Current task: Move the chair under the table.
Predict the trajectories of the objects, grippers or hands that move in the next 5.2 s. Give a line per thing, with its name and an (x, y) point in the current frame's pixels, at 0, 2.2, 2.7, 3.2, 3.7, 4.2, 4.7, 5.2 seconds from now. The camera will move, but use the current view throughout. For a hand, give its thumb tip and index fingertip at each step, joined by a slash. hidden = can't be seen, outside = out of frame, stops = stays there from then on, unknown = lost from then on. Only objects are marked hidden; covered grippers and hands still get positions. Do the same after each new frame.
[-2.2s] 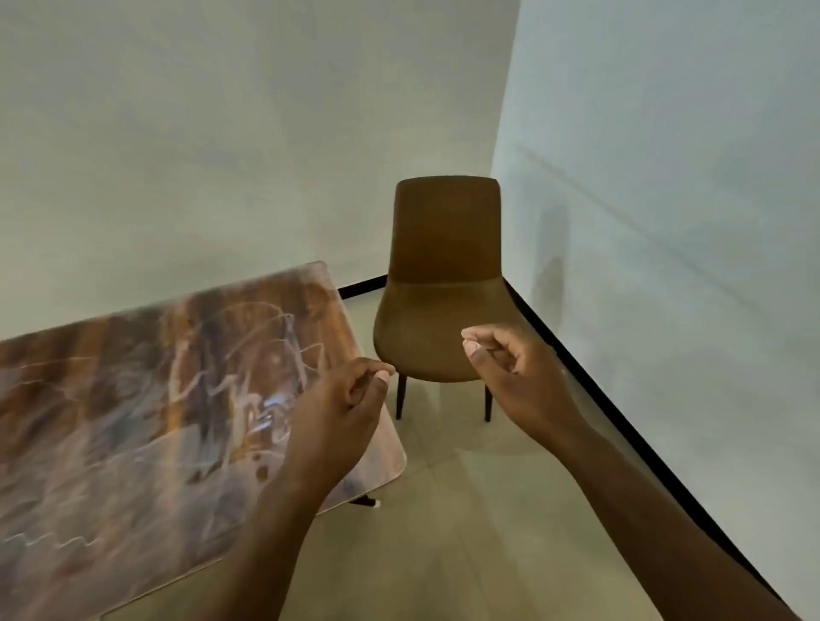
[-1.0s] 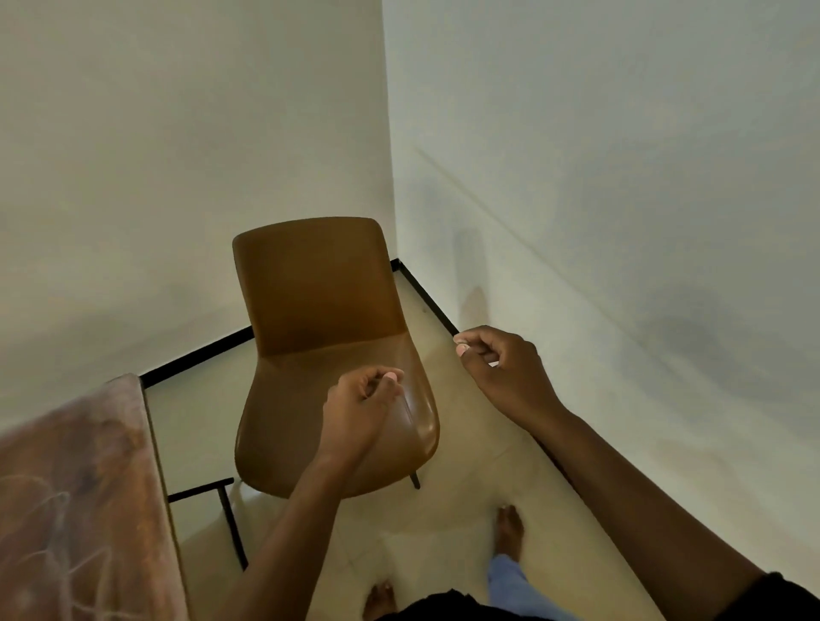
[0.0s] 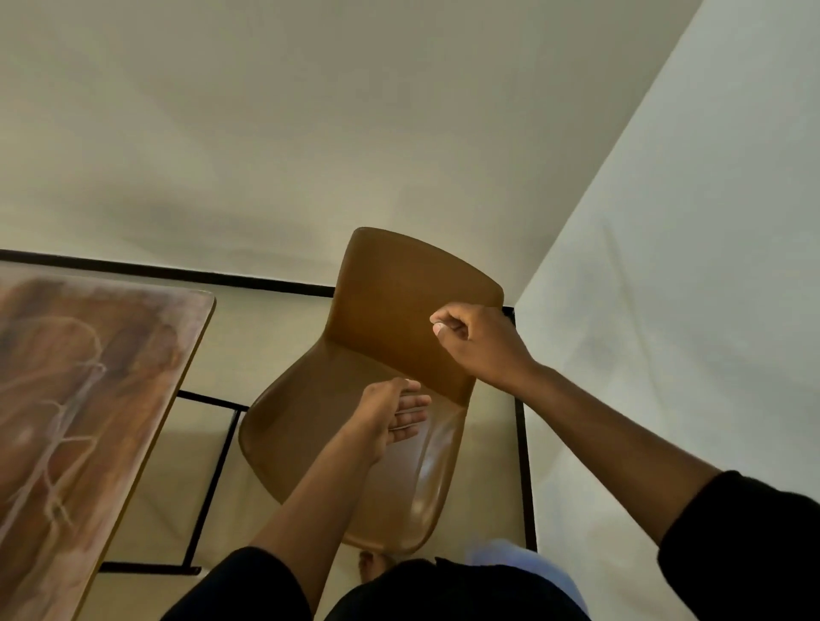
brown chair with black legs: (378, 371) (388, 379) (365, 395) (340, 440) (304, 473) (299, 482) stops
right hand: (437, 323)/(433, 318) (345, 291)/(349, 269) (340, 301)/(344, 282) (347, 333)/(349, 322) (332, 360)/(342, 358) (332, 373)/(343, 371) (340, 396)/(350, 378) (346, 385)/(345, 378)

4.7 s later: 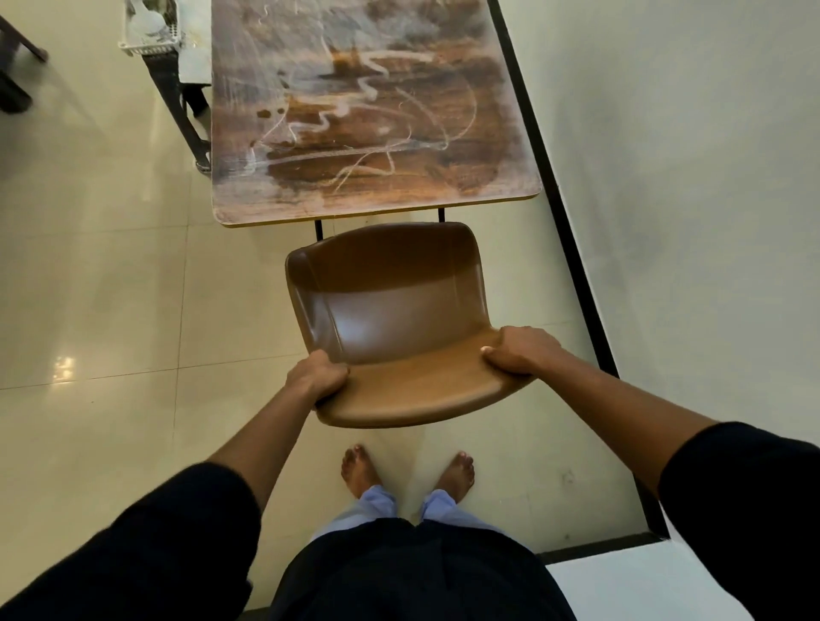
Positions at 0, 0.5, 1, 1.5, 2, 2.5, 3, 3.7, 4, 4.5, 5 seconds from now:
brown chair with black legs: (397, 333) (400, 331) (399, 334) (398, 340) (398, 337) (397, 328) (396, 329) (396, 328) (396, 327) (392, 311) (392, 311)
left hand: (341, 365)/(333, 373) (338, 387)/(336, 376) (326, 404)/(336, 392) (322, 410)/(326, 390) (321, 402)/(335, 384) (320, 386)/(334, 378) (321, 380)/(334, 378) (320, 377)/(332, 379) (324, 377)/(335, 374) (445, 332)/(442, 332) (654, 269)/(668, 271)
right hand: (485, 344)/(506, 348) (498, 346)/(504, 343) (495, 360)/(501, 362) (497, 368)/(503, 367) (495, 362)/(502, 359) (492, 355)/(495, 355) (491, 354)/(492, 353) (492, 354)/(496, 352) (491, 353)/(496, 354) (533, 319)/(540, 310) (741, 262)/(723, 265)

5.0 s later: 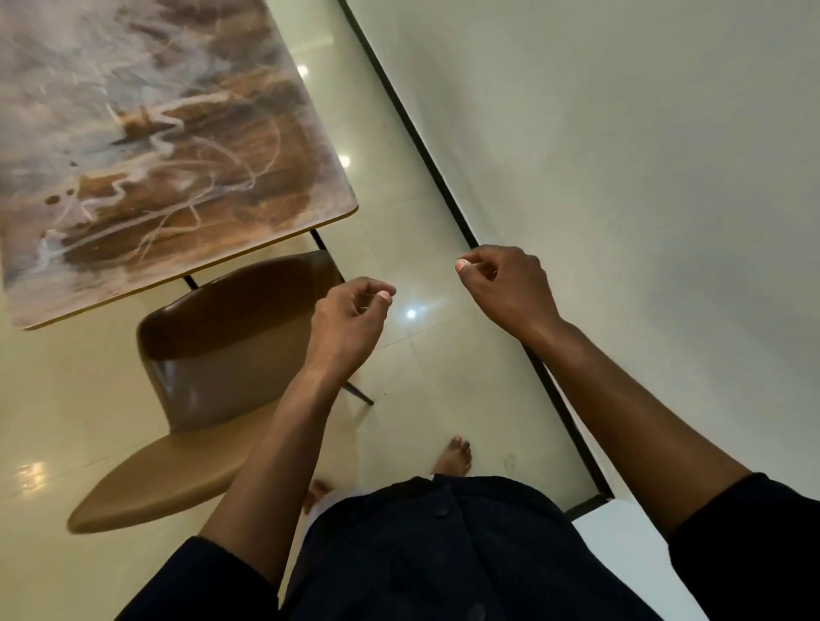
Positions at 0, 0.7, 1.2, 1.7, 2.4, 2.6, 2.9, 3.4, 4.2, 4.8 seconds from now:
left hand: (383, 290)/(396, 289) (388, 93)/(400, 88) (341, 6)/outside outside outside outside outside outside outside outside
right hand: (464, 262)/(459, 264) (454, 70)/(450, 83) outside outside outside outside outside outside outside outside

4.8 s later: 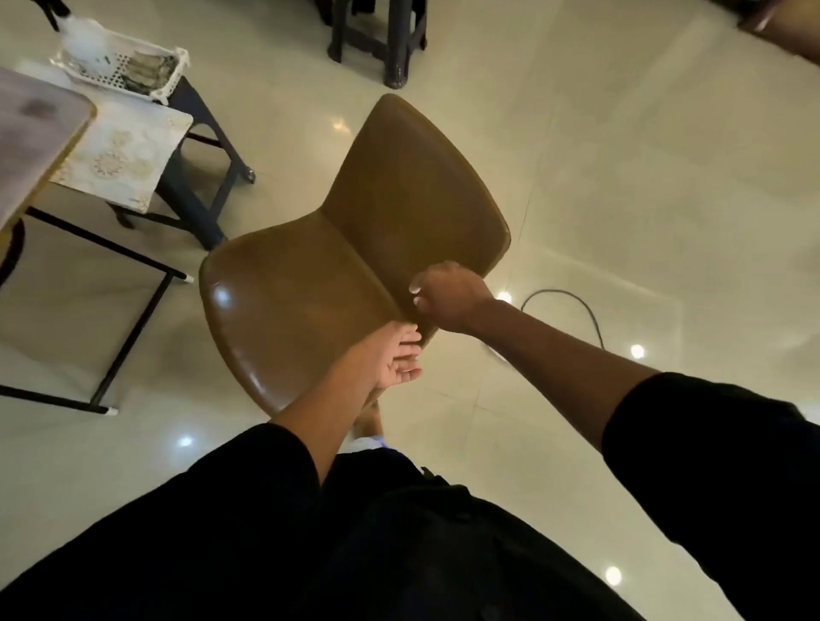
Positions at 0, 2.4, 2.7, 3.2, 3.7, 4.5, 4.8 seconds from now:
brown chair with black legs: (352, 262) (317, 310) (287, 337) (224, 361) (199, 360) (188, 366) (167, 360)
left hand: (414, 332)/(422, 344) (372, 377)/(372, 386) (315, 402)/(322, 406) (204, 454)/(215, 463) (149, 460)/(160, 476) (155, 456)/(151, 473) (207, 378)/(219, 414)
right hand: (417, 295)/(413, 291) (327, 205)/(327, 188) (309, 231)/(313, 221) (270, 257)/(273, 254) (246, 267)/(247, 269) (231, 291)/(234, 290) (215, 350)/(243, 346)

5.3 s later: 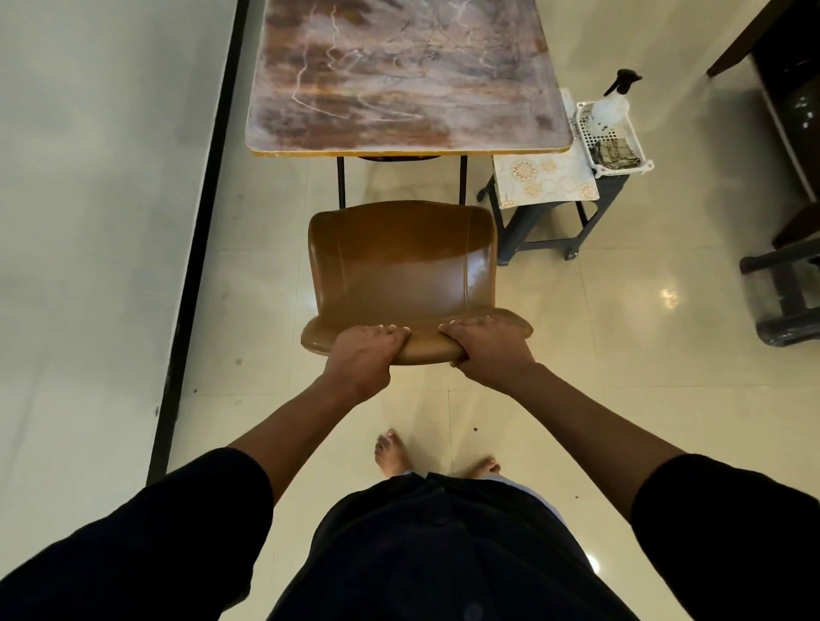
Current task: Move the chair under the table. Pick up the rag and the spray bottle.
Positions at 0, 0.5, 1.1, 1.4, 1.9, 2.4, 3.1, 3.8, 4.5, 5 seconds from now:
brown chair with black legs: (407, 288) (411, 291) (415, 296) (415, 297) (474, 247) stops
left hand: (379, 355)/(403, 326) (383, 360)/(416, 334) (396, 357)/(428, 330) (396, 357)/(426, 332) (446, 362)/(429, 346) (547, 315)/(549, 307) (773, 220)/(789, 215) outside outside outside
right hand: (453, 354)/(440, 325) (456, 359)/(440, 338) (466, 364)/(443, 339) (465, 362)/(443, 338) (451, 355)/(457, 349) (599, 309)/(588, 304) outside/(810, 217) outside outside outside

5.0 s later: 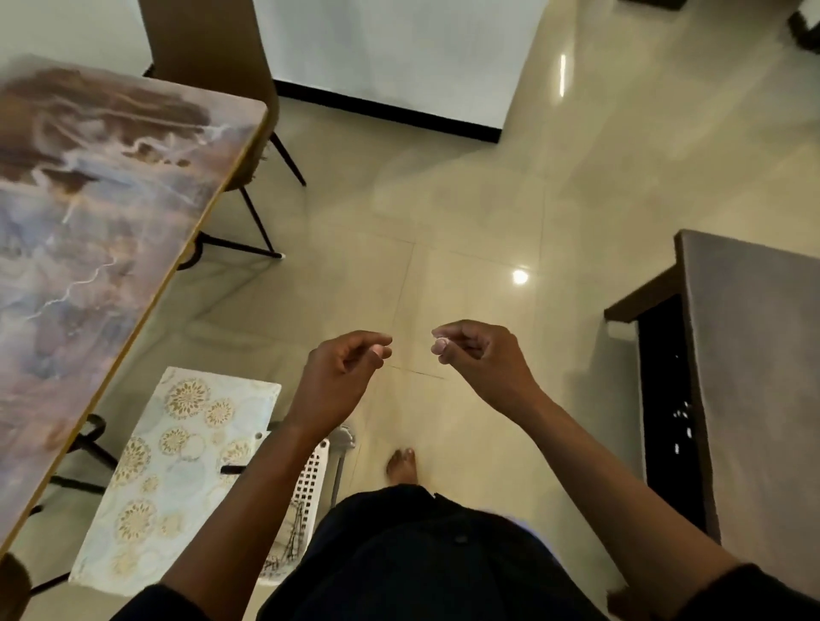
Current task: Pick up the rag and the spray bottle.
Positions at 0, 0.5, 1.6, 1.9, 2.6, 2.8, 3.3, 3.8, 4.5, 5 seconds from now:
beige plaid rag: (290, 535) (290, 535) (290, 535) (290, 535) (290, 535) (290, 535) (290, 535) (266, 547) (200, 568) (174, 539)
left hand: (375, 347)/(388, 339) (294, 240)/(301, 231) (149, 354)/(134, 340) (143, 395)/(122, 386) (245, 528)/(225, 531) (271, 532)/(255, 537) (299, 514)/(286, 517) (272, 519)/(272, 548) (205, 592)/(199, 600) (246, 537)/(247, 549)
right hand: (440, 343)/(436, 337) (334, 212)/(329, 212) (126, 313)/(122, 321) (108, 372)/(107, 382) (166, 517)/(167, 526) (214, 530)/(215, 540) (255, 503)/(263, 525) (249, 535)/(256, 542) (178, 575)/(202, 587) (171, 528)/(169, 554)

